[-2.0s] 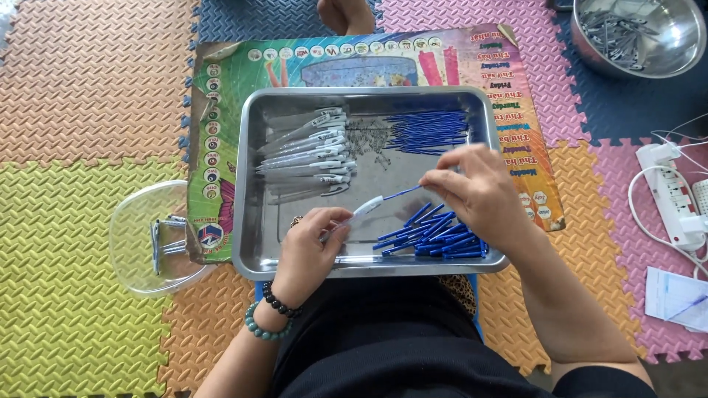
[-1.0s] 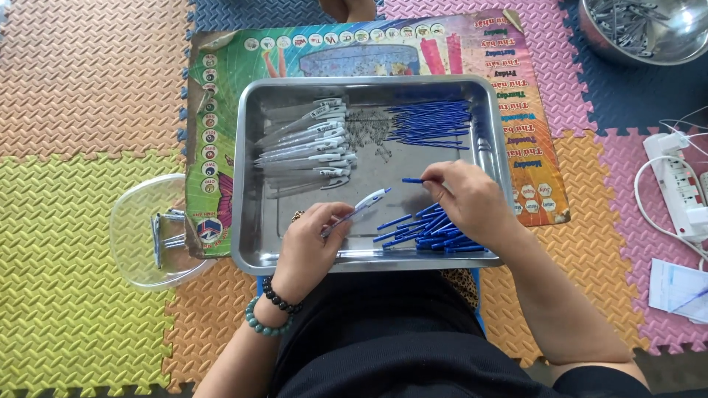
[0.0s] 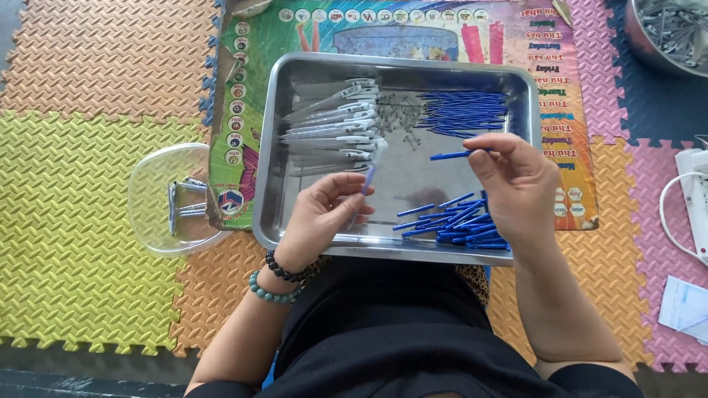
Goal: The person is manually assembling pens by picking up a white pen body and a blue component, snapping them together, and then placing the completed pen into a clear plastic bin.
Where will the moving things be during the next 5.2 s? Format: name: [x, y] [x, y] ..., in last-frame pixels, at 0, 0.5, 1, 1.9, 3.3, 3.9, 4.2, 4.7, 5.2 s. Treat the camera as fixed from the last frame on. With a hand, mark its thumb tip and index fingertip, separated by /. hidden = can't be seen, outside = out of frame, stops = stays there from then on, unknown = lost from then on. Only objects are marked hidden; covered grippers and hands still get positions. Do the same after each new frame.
white pen barrel: [370, 175] [378, 194] [382, 194] [384, 195] hidden hidden hidden hidden hidden
white pen barrel: hidden hidden hidden hidden [335, 165] [331, 171] [348, 166] [377, 177] [372, 176]
blue pen plunger tube: [451, 155] [430, 170] [433, 170] [420, 177] hidden hidden hidden hidden hidden
left hand: [362, 194]/[364, 177] [372, 208]/[376, 189] [373, 207]/[379, 191] [373, 205]/[380, 194] [318, 176]/[327, 160] [310, 176]/[315, 171] [329, 178]/[340, 165] [362, 195]/[371, 179] [356, 201]/[364, 183]
right hand: [471, 150]/[467, 145] [446, 163]/[440, 155] [439, 169]/[439, 154] [426, 179]/[418, 171] [404, 144]/[401, 143] [415, 136]/[418, 132] [409, 142]/[404, 133] [412, 143]/[414, 135] [402, 154]/[391, 146]

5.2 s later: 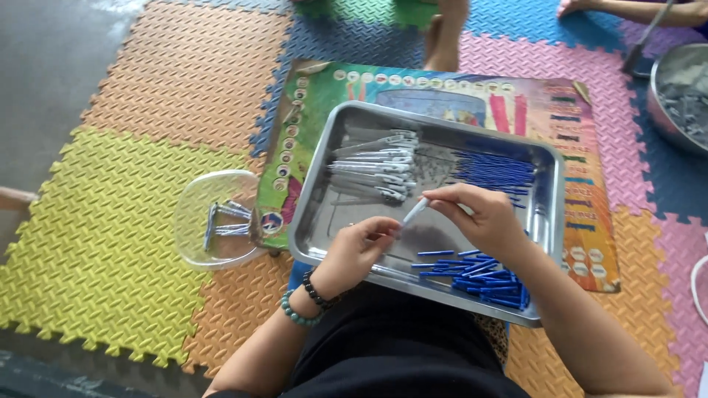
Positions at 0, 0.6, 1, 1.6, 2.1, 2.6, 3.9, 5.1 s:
white pen barrel: [406, 220] [397, 212] [402, 212] [396, 208] [405, 230] [409, 234] [406, 230] [409, 227]
thin blue ink refill: hidden [492, 197] [493, 193] [517, 197] [494, 200] [473, 203] hidden hidden
left hand: [390, 241]/[398, 226] [387, 237]/[394, 219] [388, 243]/[398, 220] [395, 239]/[396, 223] [400, 244]/[411, 226] [403, 246]/[414, 226] [397, 245]/[406, 222] [394, 240]/[404, 226]
right hand: [436, 202]/[426, 194] [504, 203]/[507, 199] [510, 200]/[510, 192] [515, 202]/[518, 191] [514, 191]/[505, 190] [477, 202]/[481, 197] [459, 215]/[457, 207] [448, 207]/[445, 200]

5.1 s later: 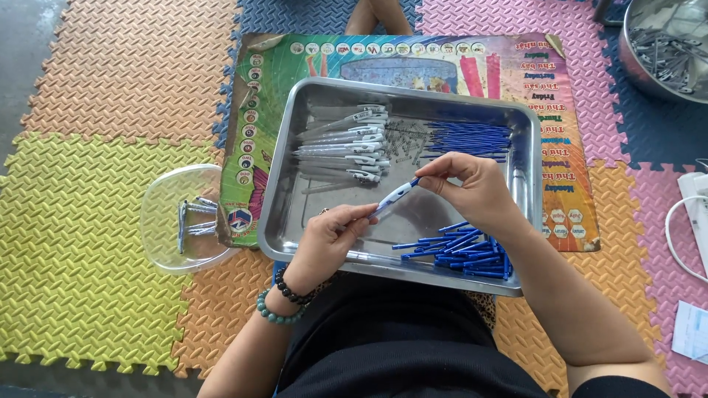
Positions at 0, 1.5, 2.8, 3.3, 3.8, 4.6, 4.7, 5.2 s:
white pen barrel: [383, 206] [235, 174] hidden hidden hidden hidden hidden hidden
white pen barrel: [344, 178] [344, 178] [371, 199] [392, 202] [398, 209] [386, 202] stops
left hand: [368, 221]/[378, 205] [231, 193]/[234, 174] [349, 214]/[357, 205] [368, 219]/[376, 210] [377, 225]/[383, 215] [375, 228]/[378, 206] stops
right hand: [421, 182]/[417, 174] [432, 169]/[433, 162] [426, 167]/[421, 161] [428, 179]/[423, 171] [440, 191]/[436, 180] [475, 176]/[477, 173] [474, 173]/[471, 171] [480, 186]/[475, 179]

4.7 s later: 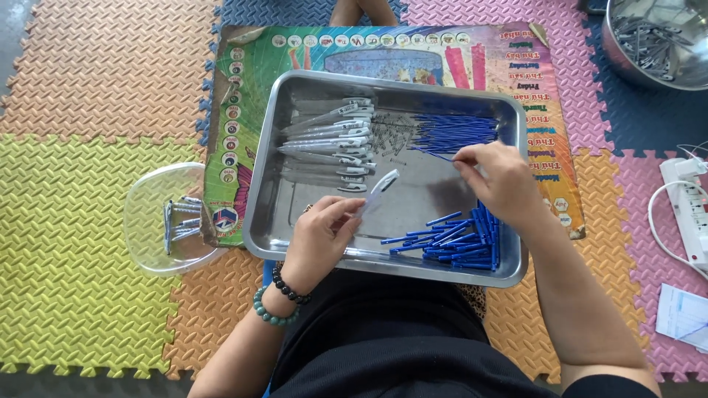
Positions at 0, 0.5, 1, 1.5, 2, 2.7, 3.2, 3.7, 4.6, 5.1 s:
white pen barrel: [374, 196] [372, 198] [377, 208] [379, 206] [367, 191] [307, 159] [370, 193] [369, 192] [380, 199] [381, 199]
thin blue ink refill: [456, 161] [445, 175] [442, 178] [407, 188] hidden hidden hidden hidden hidden hidden
blue pen plunger tube: hidden hidden hidden hidden hidden hidden hidden [434, 194] [420, 177] [425, 171]
pile of blue plunger tubes: [456, 240] [456, 240] [456, 240] [456, 240] [450, 236] [426, 185] [420, 189] stops
left hand: [359, 222]/[363, 200] [358, 223]/[362, 202] [361, 228]/[370, 209] [363, 225]/[372, 207] [354, 218]/[360, 195] [306, 186]/[304, 165] [363, 217]/[364, 194] [365, 219]/[364, 194] [362, 222]/[370, 202] [362, 220]/[373, 200]
right hand: [460, 162]/[457, 160] [465, 176]/[460, 170] [473, 160]/[464, 158] [431, 178]/[417, 170] [477, 262]/[449, 223] [394, 241]/[381, 236] [476, 251]/[465, 238] [439, 200]/[440, 191] [420, 181]/[422, 174] [435, 173]/[432, 155]

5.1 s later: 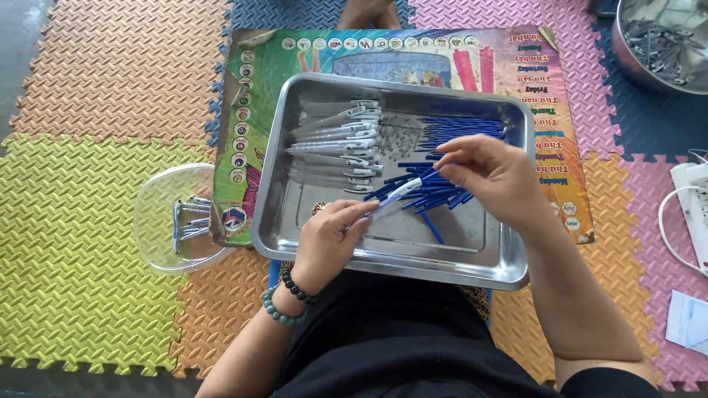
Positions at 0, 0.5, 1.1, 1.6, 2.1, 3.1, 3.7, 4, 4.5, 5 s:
white pen barrel: [387, 200] [387, 197] [387, 197] [367, 189] [155, 225] hidden hidden hidden hidden hidden
white pen barrel: hidden hidden hidden [335, 179] [335, 179] [338, 186] [380, 208] [386, 211] [380, 201] [377, 200]
left hand: [369, 221]/[379, 201] [367, 216]/[375, 198] [367, 216]/[372, 201] [347, 208]/[356, 195] [157, 230]/[145, 212] [325, 192]/[329, 184] [366, 214]/[378, 202] [373, 220]/[384, 206] [371, 215]/[380, 196] [367, 216]/[377, 196]
right hand: [441, 175]/[438, 157] [442, 169]/[437, 162] [426, 180]/[425, 179] [430, 173]/[427, 162] [412, 152]/[416, 147] [449, 186]/[444, 175] [428, 193]/[425, 188] [429, 199]/[422, 194] [486, 160]/[486, 151] [489, 156]/[489, 153]

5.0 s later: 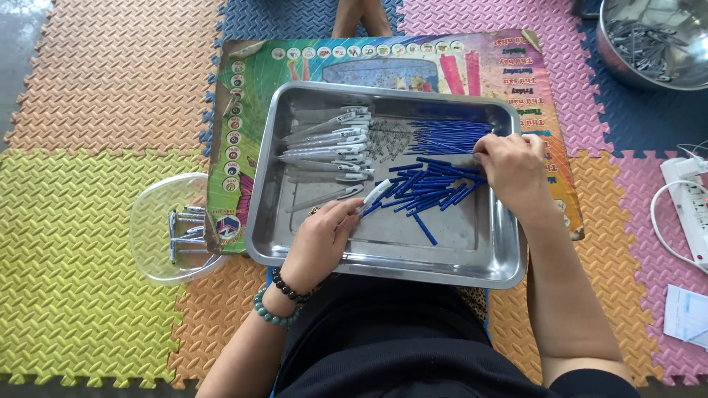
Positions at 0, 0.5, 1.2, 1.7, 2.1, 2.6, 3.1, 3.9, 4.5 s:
thin blue ink refill: [465, 154] [437, 176] hidden hidden hidden hidden hidden hidden hidden
blue pen plunger tube: hidden hidden hidden [427, 199] [420, 184] [412, 189] [414, 187] [411, 192] hidden
right hand: [478, 153]/[478, 151] [455, 169]/[453, 165] [432, 184]/[434, 171] [433, 205]/[431, 194] [424, 192]/[418, 185] [426, 186]/[422, 182] [421, 185]/[423, 170] [419, 190]/[414, 185] [411, 193]/[409, 198]

